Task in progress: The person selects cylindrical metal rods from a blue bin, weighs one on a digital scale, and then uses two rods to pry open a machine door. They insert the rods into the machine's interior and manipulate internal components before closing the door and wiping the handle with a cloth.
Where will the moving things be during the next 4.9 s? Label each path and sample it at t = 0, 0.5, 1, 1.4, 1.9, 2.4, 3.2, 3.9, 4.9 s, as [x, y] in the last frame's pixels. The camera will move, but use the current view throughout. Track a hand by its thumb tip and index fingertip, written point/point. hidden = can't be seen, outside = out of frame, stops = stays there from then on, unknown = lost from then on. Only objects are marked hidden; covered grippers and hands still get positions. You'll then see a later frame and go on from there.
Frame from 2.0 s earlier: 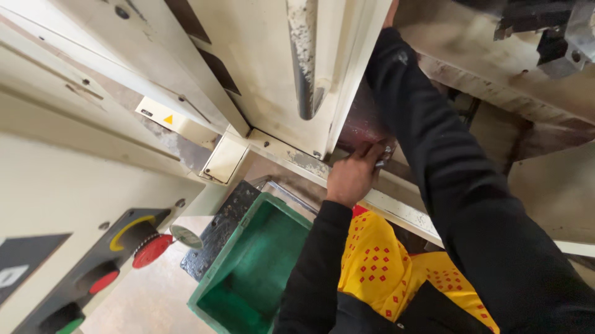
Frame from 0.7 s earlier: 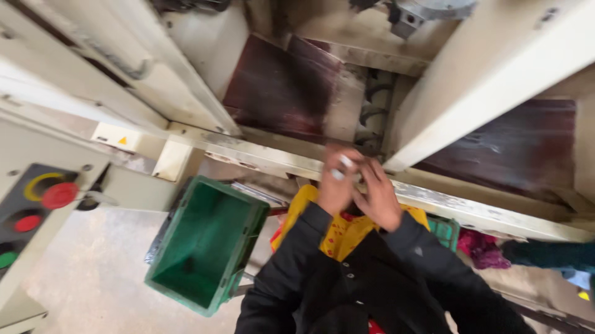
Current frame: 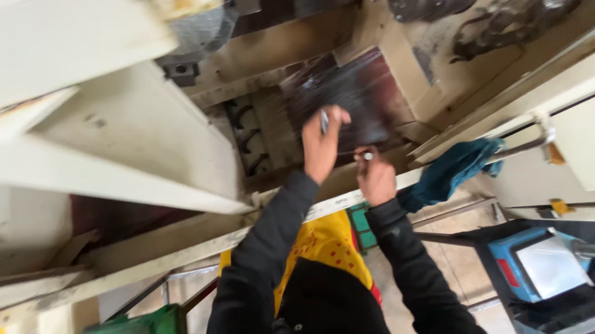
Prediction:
steel rod: [324, 122] [366, 50] [327, 127] [319, 183] [319, 182] [319, 180] [320, 185] [321, 185] [317, 177]
steel rod: hidden [392, 10] [333, 123] [326, 179] [324, 175] [323, 175] [324, 179] [324, 179] [320, 171]
steel rod: [367, 159] [373, 165] [385, 148] hidden hidden hidden hidden hidden hidden
left hand: [335, 112]/[343, 118] [369, 24]/[369, 38] [338, 124]/[341, 129] [319, 182]/[319, 172] [321, 182]/[320, 171] [320, 183]/[318, 173] [319, 190]/[319, 176] [318, 188]/[319, 175] [317, 180]/[316, 168]
right hand: [358, 158]/[360, 153] [367, 162]/[373, 155] [380, 148]/[400, 126] [406, 46]/[384, 27] [419, 28]/[423, 22] [416, 55]/[421, 51] [412, 48]/[416, 47] [410, 22]/[411, 27] [376, 36]/[376, 43]

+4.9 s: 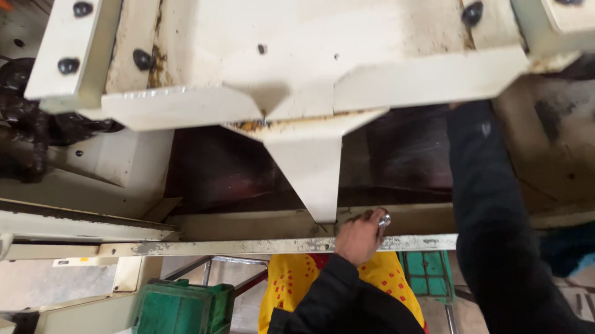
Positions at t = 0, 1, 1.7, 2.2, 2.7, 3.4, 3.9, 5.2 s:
steel rod: [382, 224] [320, 265] outside outside [29, 306] [173, 262] [201, 255] [218, 235]
steel rod: [387, 219] [327, 256] outside outside [22, 299] [176, 250] [204, 243] [220, 224]
cream sliding door with long handle: hidden outside outside outside outside [103, 243] [146, 218] [164, 172]
cream sliding door with short handle: hidden hidden [332, 172] [352, 205] [369, 205] [374, 194] [375, 175] [381, 177]
teal cloth: [567, 250] [415, 243] [347, 232] [315, 270] [310, 260] [314, 249] [324, 239] [324, 239]
left hand: [382, 228]/[381, 214] [326, 256]/[326, 248] outside outside outside [184, 265]/[196, 236] [213, 255]/[219, 227] [229, 239]/[230, 216]
right hand: [467, 72]/[465, 78] [453, 204]/[449, 207] [363, 193]/[365, 191] [317, 242]/[328, 222] [299, 253]/[311, 236] [284, 251]/[302, 235] [277, 245]/[297, 229] [273, 219]/[300, 208]

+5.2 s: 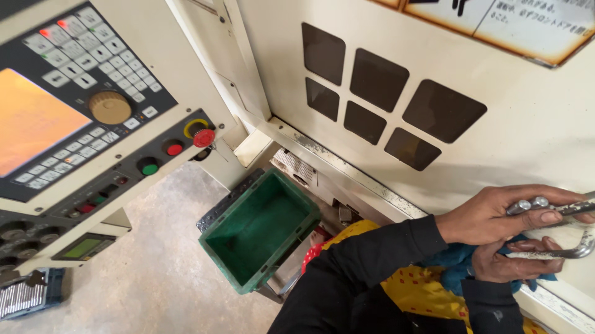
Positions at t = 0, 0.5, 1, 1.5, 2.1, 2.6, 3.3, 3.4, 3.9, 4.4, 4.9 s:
steel rod: [520, 207] [515, 208] [457, 265] outside [446, 313] outside outside outside outside outside outside
steel rod: [538, 203] [534, 205] [479, 265] outside outside outside outside outside outside outside outside
cream sliding door with long handle: [437, 116] [435, 121] [411, 132] stops
cream sliding door with short handle: [572, 264] [577, 264] outside stops
left hand: [545, 220]/[558, 207] [545, 217]/[561, 204] [481, 258]/[488, 270] outside [465, 305]/[469, 311] outside outside outside outside outside outside
right hand: [505, 222]/[548, 237] [502, 235]/[538, 240] [453, 287]/[452, 272] outside outside outside outside outside outside outside outside

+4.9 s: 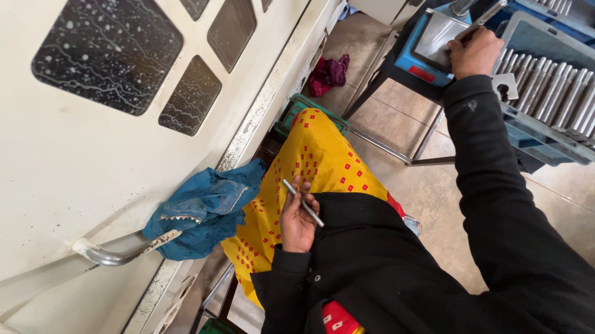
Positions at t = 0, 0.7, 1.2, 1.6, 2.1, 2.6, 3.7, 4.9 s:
steel rod: [303, 203] [303, 204] [302, 206] [304, 203] [303, 202] [306, 205] [296, 201] [292, 223]
flat metal snap gauge: [504, 87] [504, 87] [504, 87] [504, 87] [502, 75] [400, 121] [264, 247] [258, 263]
left hand: [296, 194]/[297, 176] [296, 195]/[297, 177] [295, 196]/[296, 179] [297, 196]/[297, 178] [294, 195]/[293, 179] [294, 194]/[299, 179] [269, 209]/[280, 200] [269, 212]/[289, 209]
right hand: [453, 44]/[468, 41] [455, 43]/[469, 40] [455, 49]/[468, 44] [358, 135]/[359, 132] [499, 75]/[517, 66] [398, 121]/[402, 114] [310, 199]/[307, 204] [296, 225]/[294, 220]

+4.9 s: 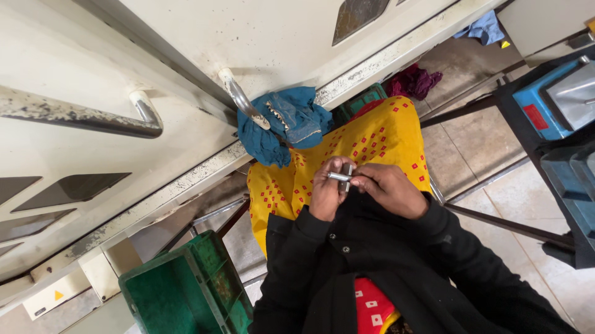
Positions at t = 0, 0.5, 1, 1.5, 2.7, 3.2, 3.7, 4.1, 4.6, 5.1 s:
steel rod: [350, 179] [554, 166] outside [358, 182] outside outside hidden hidden hidden hidden
steel rod: outside outside outside [382, 174] outside outside hidden hidden hidden hidden
flat metal snap gauge: [345, 177] [341, 176] [349, 179] [351, 183] [376, 172] [388, 155] [401, 153] [408, 141] [396, 147] [407, 151]
left hand: [336, 158]/[353, 167] [331, 162]/[344, 168] [338, 163]/[350, 171] [344, 163]/[360, 165] [362, 161]/[374, 164] [370, 149]/[379, 153] [380, 147]/[389, 151] [387, 135]/[394, 139] [373, 144]/[382, 148] [383, 147]/[392, 152]
right hand: [354, 182]/[353, 178] [555, 148]/[542, 148] [594, 116]/[591, 113] [374, 184]/[369, 174] outside outside outside outside outside outside

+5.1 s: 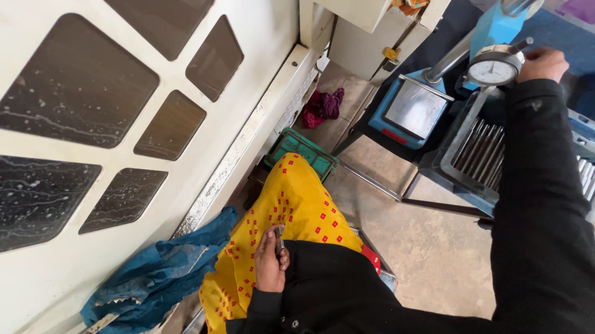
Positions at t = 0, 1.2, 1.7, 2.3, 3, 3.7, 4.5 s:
teal cloth: [158, 278] [158, 278] [158, 278] [201, 288] [176, 326] [178, 293] [182, 317]
flat metal snap gauge: [279, 241] [402, 121] [372, 135] stops
left hand: [270, 231]/[283, 227] [246, 272]/[255, 257] [239, 285]/[245, 271] [213, 318]/[217, 303] outside [208, 323]/[212, 303] outside/[234, 322]
right hand: [516, 46]/[528, 48] [401, 123]/[400, 119] [277, 211]/[271, 191] [232, 282]/[223, 286] [224, 267]/[217, 263] [229, 302]/[211, 291] outside/[204, 332]

